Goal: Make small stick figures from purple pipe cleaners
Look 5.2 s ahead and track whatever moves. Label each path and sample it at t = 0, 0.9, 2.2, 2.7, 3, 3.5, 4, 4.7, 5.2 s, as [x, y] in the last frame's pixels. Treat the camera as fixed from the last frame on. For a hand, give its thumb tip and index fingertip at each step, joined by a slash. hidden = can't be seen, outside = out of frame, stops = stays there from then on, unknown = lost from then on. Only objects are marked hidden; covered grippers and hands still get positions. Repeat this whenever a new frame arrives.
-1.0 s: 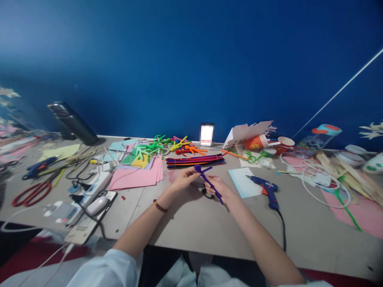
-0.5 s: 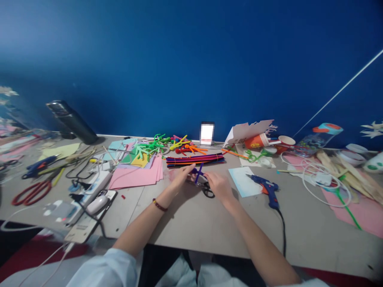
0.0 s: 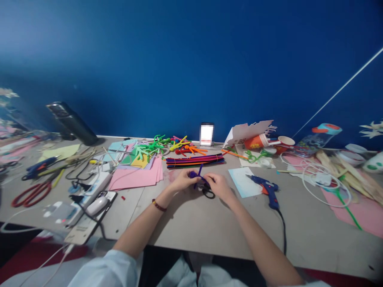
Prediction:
left hand: [202, 178]/[199, 179] [194, 164]/[197, 173] [201, 181]/[200, 178] [202, 175]/[200, 174] [203, 174]/[199, 176] [199, 174]/[198, 172] [200, 184]/[199, 184] [200, 172]/[198, 172] [196, 172]/[198, 170]

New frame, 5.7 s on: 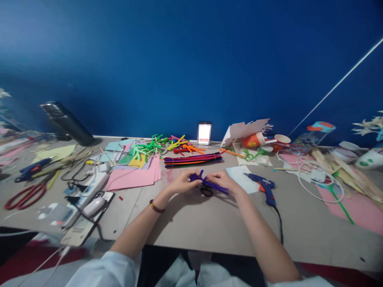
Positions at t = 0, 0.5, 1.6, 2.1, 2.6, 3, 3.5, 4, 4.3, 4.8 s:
purple pipe cleaner figure: [205, 181] [197, 168] [198, 166] [198, 170] [206, 181] [197, 167] [199, 169] [198, 168] [201, 175] [202, 173]
left hand: [202, 181]/[202, 181] [195, 168]/[192, 168] [196, 167]/[192, 168] [194, 171]/[194, 169] [203, 180]/[202, 181] [195, 167]/[192, 168] [198, 170]/[196, 171] [195, 170]/[195, 170] [198, 176]/[201, 177] [201, 173]/[199, 173]
right hand: [206, 176]/[204, 180] [200, 177]/[196, 181] [203, 175]/[199, 178] [202, 177]/[199, 178] [208, 176]/[207, 181] [201, 176]/[199, 182] [204, 175]/[201, 178] [202, 177]/[199, 179] [207, 173]/[204, 174] [207, 175]/[205, 178]

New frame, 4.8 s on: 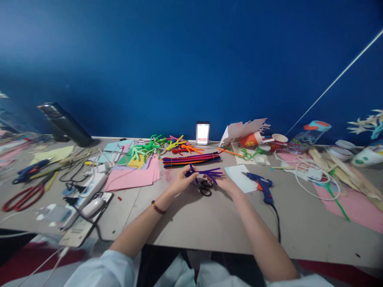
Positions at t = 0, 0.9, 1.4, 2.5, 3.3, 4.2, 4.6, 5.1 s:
purple pipe cleaner figure: [200, 172] [203, 180] [201, 175] [198, 174] [201, 174] [202, 179] [204, 181] [198, 169]
left hand: [199, 173]/[198, 173] [201, 180]/[202, 183] [200, 175]/[198, 175] [197, 176]/[196, 177] [200, 174]/[198, 174] [198, 179]/[200, 182] [203, 180]/[203, 182] [197, 170]/[195, 173]
right hand: [205, 175]/[203, 178] [206, 173]/[205, 175] [205, 175]/[204, 178] [204, 173]/[203, 178] [206, 177]/[204, 180] [206, 173]/[206, 180] [205, 176]/[208, 182] [215, 169]/[214, 156]

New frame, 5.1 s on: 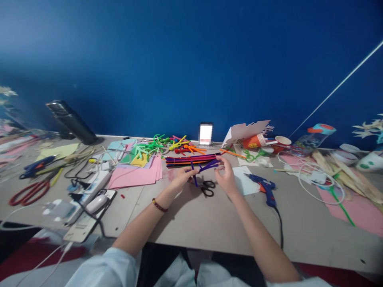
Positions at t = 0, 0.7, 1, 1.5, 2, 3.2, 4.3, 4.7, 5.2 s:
left hand: [199, 170]/[198, 173] [192, 162]/[197, 168] [195, 165]/[197, 168] [202, 172]/[199, 175] [201, 173]/[200, 174] [201, 174]/[198, 177] [201, 173]/[196, 178] [201, 177]/[201, 178] [199, 173]/[195, 177]
right hand: [217, 169]/[217, 157] [210, 172]/[203, 168] [207, 174]/[201, 168] [207, 175]/[201, 169] [205, 175]/[202, 174] [204, 175]/[203, 177] [207, 174]/[203, 172] [205, 179]/[204, 180] [208, 175]/[203, 174]

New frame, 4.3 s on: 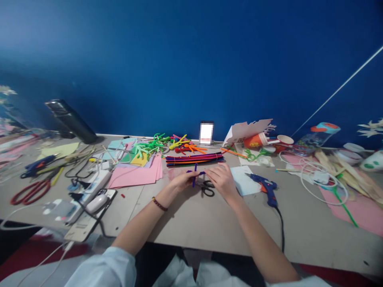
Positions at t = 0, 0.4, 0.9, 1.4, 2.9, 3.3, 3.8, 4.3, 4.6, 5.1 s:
purple pipe cleaner figure: [200, 173] [202, 175] [200, 174] [200, 175] [204, 185] [203, 180] [203, 175] [203, 174] [201, 170] [199, 168]
left hand: [201, 172]/[196, 178] [202, 176]/[202, 178] [200, 173]/[196, 177] [201, 173]/[196, 178] [202, 181]/[200, 182] [202, 177]/[200, 179] [197, 168]/[198, 167] [203, 175]/[201, 173] [203, 172]/[201, 171] [202, 172]/[203, 174]
right hand: [208, 174]/[203, 172] [206, 179]/[205, 179] [208, 175]/[203, 174] [205, 176]/[203, 175] [204, 185]/[203, 187] [205, 177]/[204, 184] [204, 178]/[202, 178] [203, 175]/[202, 177] [202, 176]/[201, 178] [199, 176]/[201, 186]

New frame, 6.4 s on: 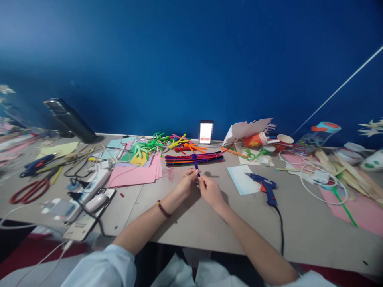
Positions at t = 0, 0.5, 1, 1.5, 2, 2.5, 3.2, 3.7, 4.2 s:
purple pipe cleaner figure: [197, 169] [201, 166] [201, 165] [207, 166] [206, 166] [200, 167] stops
left hand: [201, 171]/[199, 173] [202, 172]/[205, 172] [202, 171]/[200, 177] [205, 173]/[204, 182] [204, 175]/[205, 177] [202, 172]/[203, 172] stops
right hand: [199, 178]/[197, 185] [200, 174]/[199, 176] [204, 172]/[202, 168] [206, 171]/[206, 171] [204, 171]/[201, 171] [203, 172]/[205, 168] [200, 174]/[201, 170] [202, 173]/[204, 170] [202, 175]/[203, 172]

